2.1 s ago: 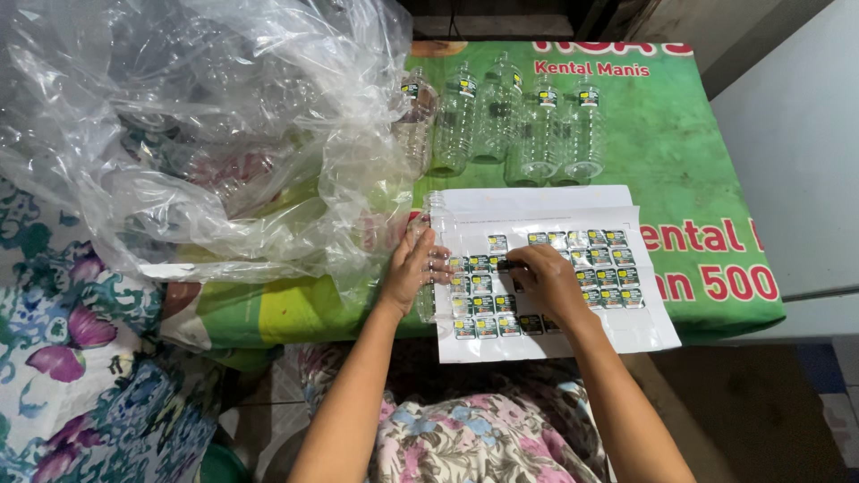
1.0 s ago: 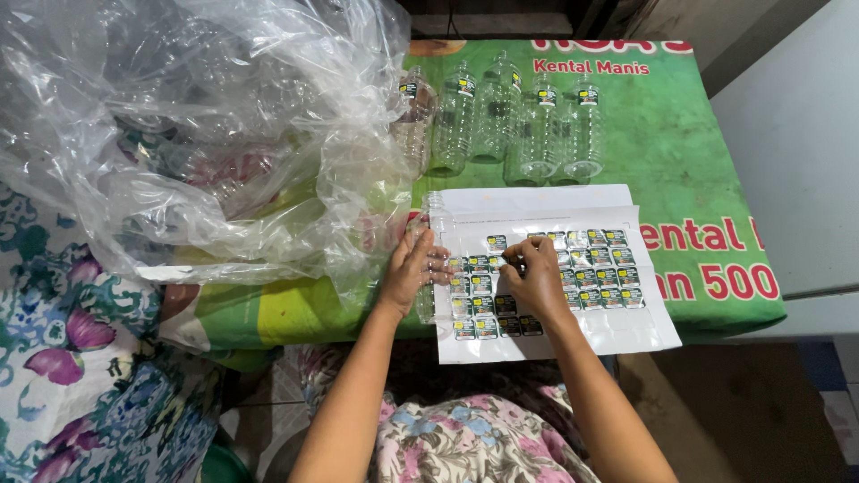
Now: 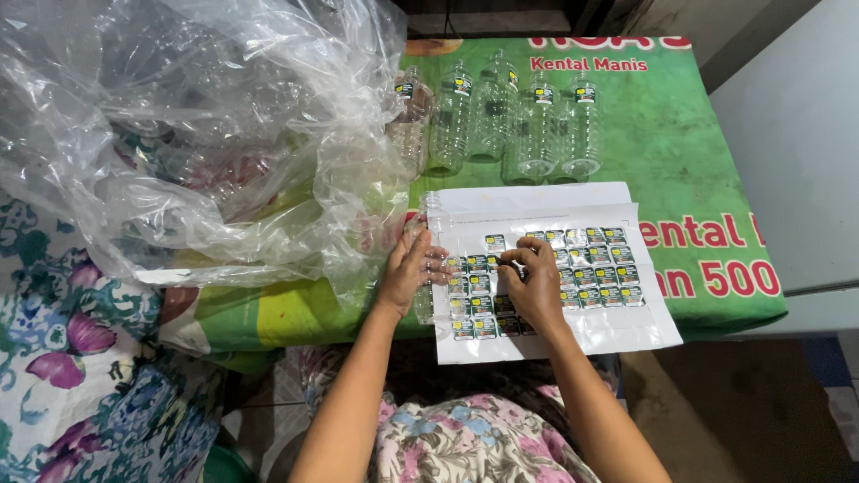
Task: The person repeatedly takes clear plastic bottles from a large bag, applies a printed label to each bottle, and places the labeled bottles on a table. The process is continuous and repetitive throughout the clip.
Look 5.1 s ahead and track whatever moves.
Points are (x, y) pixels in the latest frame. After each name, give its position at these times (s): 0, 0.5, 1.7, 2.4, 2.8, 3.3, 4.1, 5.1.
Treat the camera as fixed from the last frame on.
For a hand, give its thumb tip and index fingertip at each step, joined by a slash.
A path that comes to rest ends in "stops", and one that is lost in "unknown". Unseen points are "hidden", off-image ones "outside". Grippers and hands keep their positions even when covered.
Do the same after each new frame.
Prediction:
clear plastic bottle: (431, 260) (429, 260) (442, 300) (465, 322) (467, 324) (463, 323) (469, 326) (470, 329)
small black and yellow label: (498, 262) (497, 263) (513, 272) (493, 305) (482, 309) (478, 302) (490, 312) (483, 315)
left hand: (425, 235)/(432, 227) (426, 235)/(433, 231) (443, 280)/(435, 245) (472, 313)/(482, 289) (481, 317)/(477, 311) (469, 309)/(468, 305) (471, 315)/(455, 261) (465, 315)/(455, 267)
right hand: (501, 270)/(504, 261) (505, 261)/(506, 266) (525, 285)/(526, 271) (517, 301)/(514, 300) (501, 304)/(499, 302) (497, 310)/(495, 301) (514, 305)/(504, 304) (504, 310)/(499, 318)

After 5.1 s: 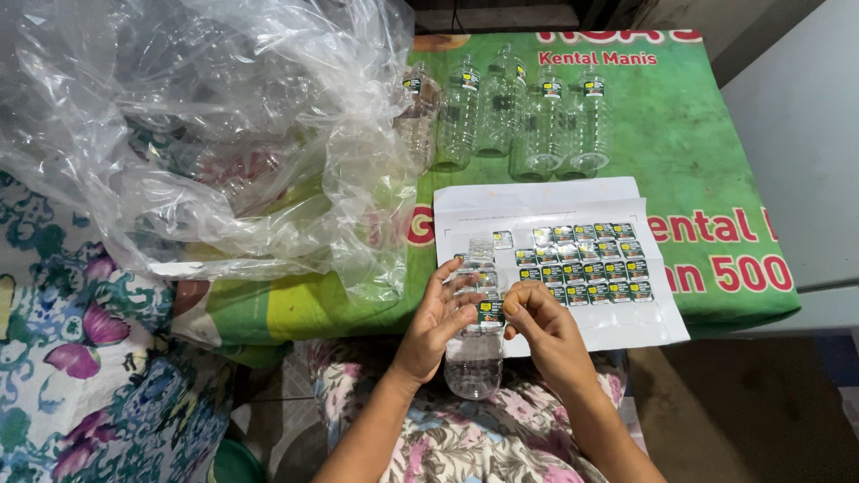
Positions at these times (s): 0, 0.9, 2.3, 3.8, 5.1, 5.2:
clear plastic bottle: (476, 323) (472, 326) (471, 327) (470, 325) (480, 311) (485, 302)
small black and yellow label: (490, 310) (484, 325) (480, 319) (477, 307) (480, 289) (489, 288)
left hand: (471, 310)/(461, 262) (465, 311)/(456, 264) (460, 312)/(457, 267) (457, 303)/(449, 264) (458, 288)/(450, 245) (468, 286)/(457, 240)
right hand: (511, 304)/(505, 313) (497, 317)/(498, 326) (498, 311)/(495, 317) (516, 297)/(510, 284) (487, 331)/(497, 269) (478, 331)/(500, 263)

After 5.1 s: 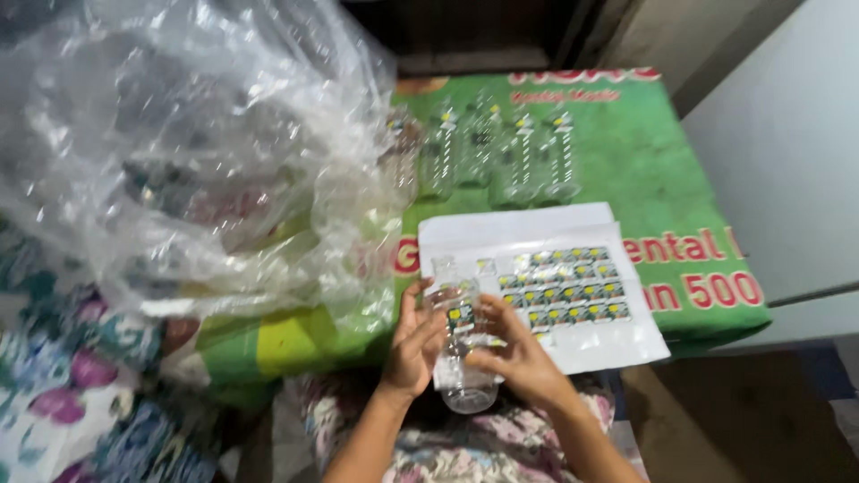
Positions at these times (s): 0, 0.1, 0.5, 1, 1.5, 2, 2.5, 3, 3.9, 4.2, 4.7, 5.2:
clear plastic bottle: (462, 338) (466, 328) (561, 242) (612, 168) (598, 159) stops
clear plastic bottle: hidden hidden hidden hidden hidden hidden hidden hidden hidden (191, 181) (338, 239) (434, 349)
small black and yellow label: (460, 317) (469, 315) (561, 216) (616, 140) (605, 131) (604, 126) (596, 123) stops
left hand: (440, 316)/(431, 275) (449, 314)/(438, 270) (469, 287)/(456, 255) (472, 284)/(461, 252) (472, 282)/(462, 251) (472, 286)/(463, 254) (463, 286)/(456, 260) (282, 266)/(259, 248) (299, 269)/(276, 258) (298, 275)/(273, 260) (292, 269)/(276, 260) (445, 355)/(429, 285)
right hand: (470, 358)/(478, 297) (461, 358)/(480, 291) (548, 253)/(576, 220) (604, 165)/(633, 165) (596, 156)/(625, 157) (604, 146)/(626, 148) (523, 194)/(533, 181) (319, 258)/(312, 250) (226, 216)/(218, 176) (195, 231)/(165, 210) (411, 185)/(398, 184) (464, 254)/(462, 261)

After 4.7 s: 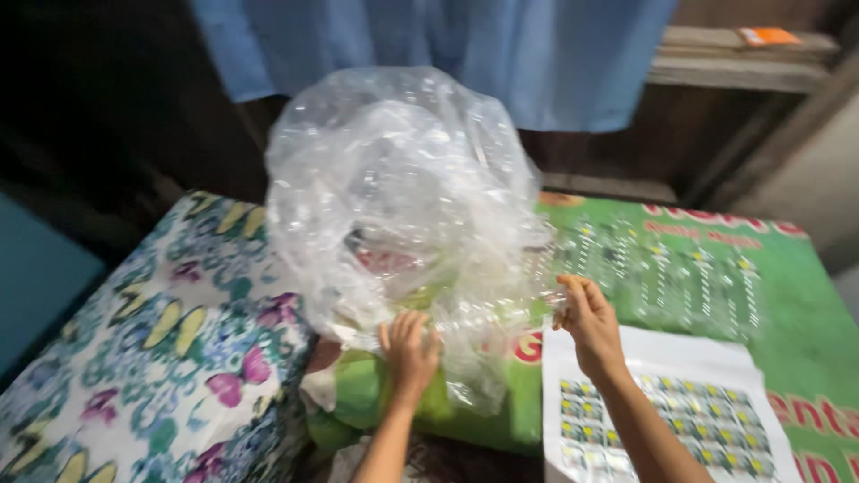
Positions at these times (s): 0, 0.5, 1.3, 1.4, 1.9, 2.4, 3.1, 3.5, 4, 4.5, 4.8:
clear plastic bottle: (494, 314) (570, 444) (602, 452) (594, 452) (592, 439) (566, 415) (535, 386) (531, 379) stops
left hand: (436, 328)/(424, 317) (588, 454)/(573, 380) (616, 456)/(592, 397) (607, 451)/(588, 398) (584, 416)/(581, 388) (578, 394)/(562, 359) (571, 372)/(534, 336) (564, 368)/(535, 338) (563, 367)/(528, 337) stops
right hand: (574, 285)/(559, 281) (613, 360)/(606, 366) (613, 422)/(624, 387) (609, 423)/(622, 387) (581, 442)/(626, 393) (642, 410)/(636, 387) (637, 388)/(636, 382) (716, 407)/(714, 395) (614, 412)/(611, 400) (574, 386)/(577, 376) (571, 389)/(578, 380)

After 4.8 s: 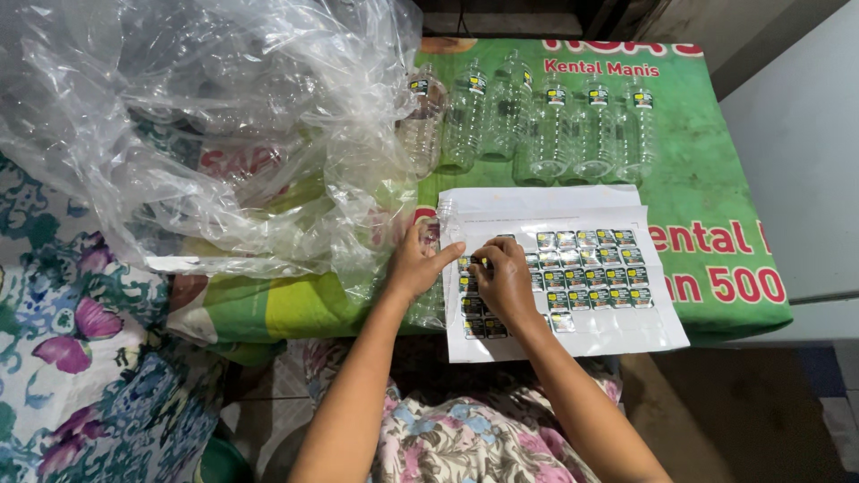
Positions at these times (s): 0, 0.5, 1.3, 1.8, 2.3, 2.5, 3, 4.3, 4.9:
clear plastic bottle: (431, 267) (431, 267) (432, 266) (431, 267) (430, 267) (431, 267) (431, 265) (468, 329) (468, 331)
small black and yellow label: (466, 263) (466, 263) (467, 263) (465, 265) (467, 265) (466, 265) (469, 263) (483, 320) (481, 318)
left hand: (464, 247)/(425, 223) (463, 247)/(425, 222) (463, 246)/(428, 224) (462, 246)/(424, 221) (463, 245)/(434, 222) (462, 247)/(437, 227) (460, 245)/(435, 224) (458, 308)/(447, 266) (457, 309)/(451, 266)
right hand: (472, 267)/(478, 256) (475, 267)/(477, 253) (476, 267)/(475, 263) (476, 263)/(472, 261) (478, 264)/(474, 260) (479, 262)/(477, 260) (481, 260)/(482, 259) (496, 319)/(499, 293) (496, 318)/(503, 296)

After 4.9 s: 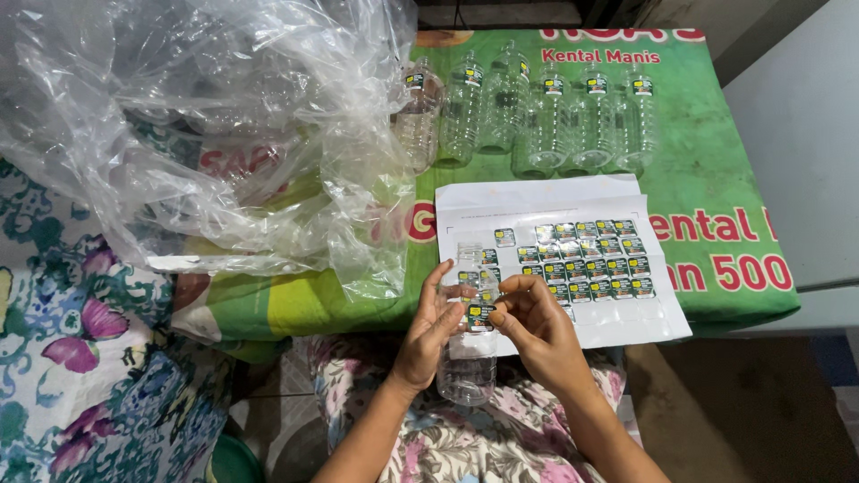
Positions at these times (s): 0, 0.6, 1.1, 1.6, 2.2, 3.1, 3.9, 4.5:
right hand: (495, 314)/(502, 292) (495, 316)/(500, 293) (495, 313)/(499, 291) (496, 312)/(501, 292) (495, 311)/(500, 294) (505, 298)/(500, 287) (519, 293)/(516, 278) (498, 306)/(502, 283)

